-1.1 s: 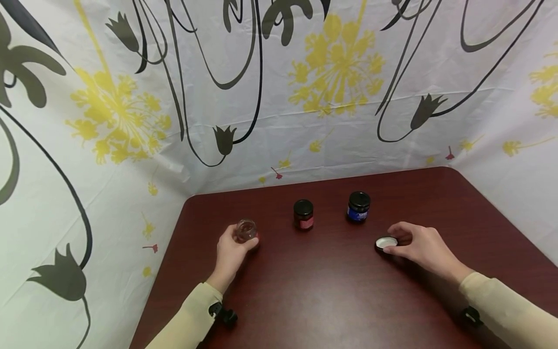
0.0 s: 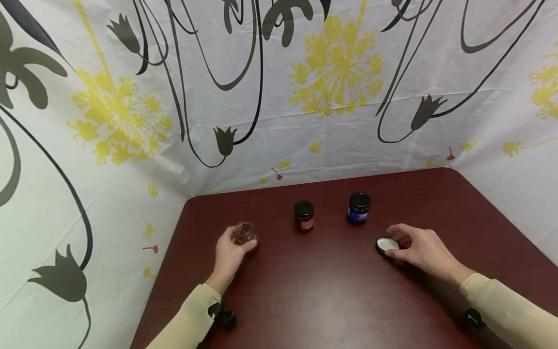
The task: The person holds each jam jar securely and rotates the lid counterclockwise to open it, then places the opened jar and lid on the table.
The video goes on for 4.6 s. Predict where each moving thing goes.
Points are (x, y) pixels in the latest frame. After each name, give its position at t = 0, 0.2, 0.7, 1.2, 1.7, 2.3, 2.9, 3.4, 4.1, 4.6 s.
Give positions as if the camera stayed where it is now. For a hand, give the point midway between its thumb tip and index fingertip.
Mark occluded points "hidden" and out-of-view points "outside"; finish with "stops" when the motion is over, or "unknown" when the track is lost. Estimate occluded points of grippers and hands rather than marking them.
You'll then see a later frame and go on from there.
left hand: (255, 236) (255, 235) (254, 235) (254, 235) (254, 235) (254, 234) (250, 232) (248, 228) (246, 221) (263, 225)
right hand: (391, 242) (391, 243) (392, 243) (393, 244) (392, 244) (392, 244) (392, 242) (394, 238) (399, 233) (399, 232)

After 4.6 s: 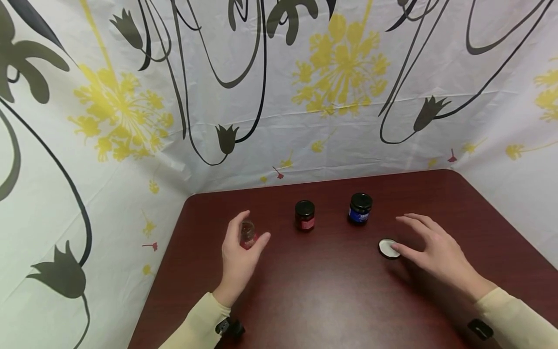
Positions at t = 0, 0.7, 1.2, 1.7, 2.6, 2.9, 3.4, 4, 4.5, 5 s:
left hand: (265, 224) (285, 228) (295, 223) (301, 219) (306, 215) (309, 214) stops
right hand: (400, 233) (392, 232) (386, 234) (378, 238) (371, 243) (371, 244) stops

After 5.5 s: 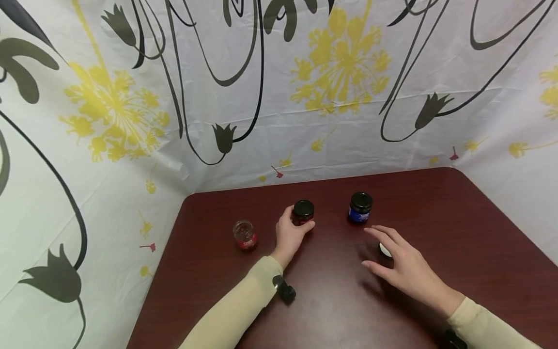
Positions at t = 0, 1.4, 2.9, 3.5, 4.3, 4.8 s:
jam jar with pink label and black lid: (303, 214) (297, 219) (298, 227) (300, 229) (303, 233) (303, 235)
left hand: (312, 214) (307, 218) (307, 227) (309, 230) (311, 234) (312, 235)
right hand: (369, 247) (368, 246) (363, 242) (358, 237) (353, 234) (350, 232)

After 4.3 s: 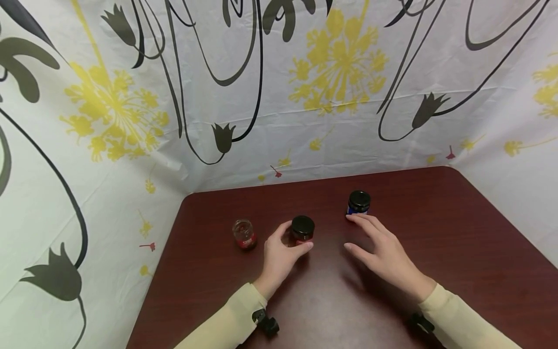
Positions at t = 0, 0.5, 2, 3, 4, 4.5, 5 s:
jam jar with pink label and black lid: (302, 232) (302, 234) (311, 239) (315, 243) (319, 247) stops
left hand: (310, 232) (311, 233) (317, 238) (322, 242) (326, 248) stops
right hand: (352, 232) (349, 230) (342, 225) (341, 225) (340, 227) (337, 231) (336, 232)

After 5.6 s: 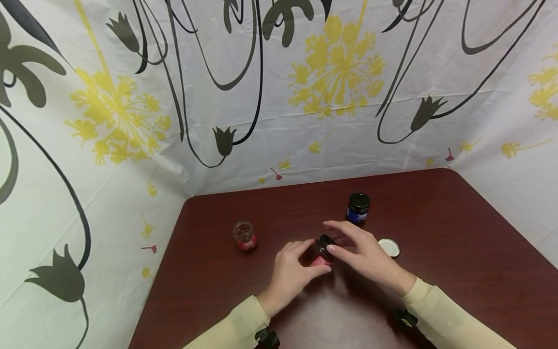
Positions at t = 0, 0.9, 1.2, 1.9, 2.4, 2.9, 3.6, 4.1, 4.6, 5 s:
right hand: (332, 235) (330, 245) (330, 246) (332, 246) (330, 249) (329, 250) stops

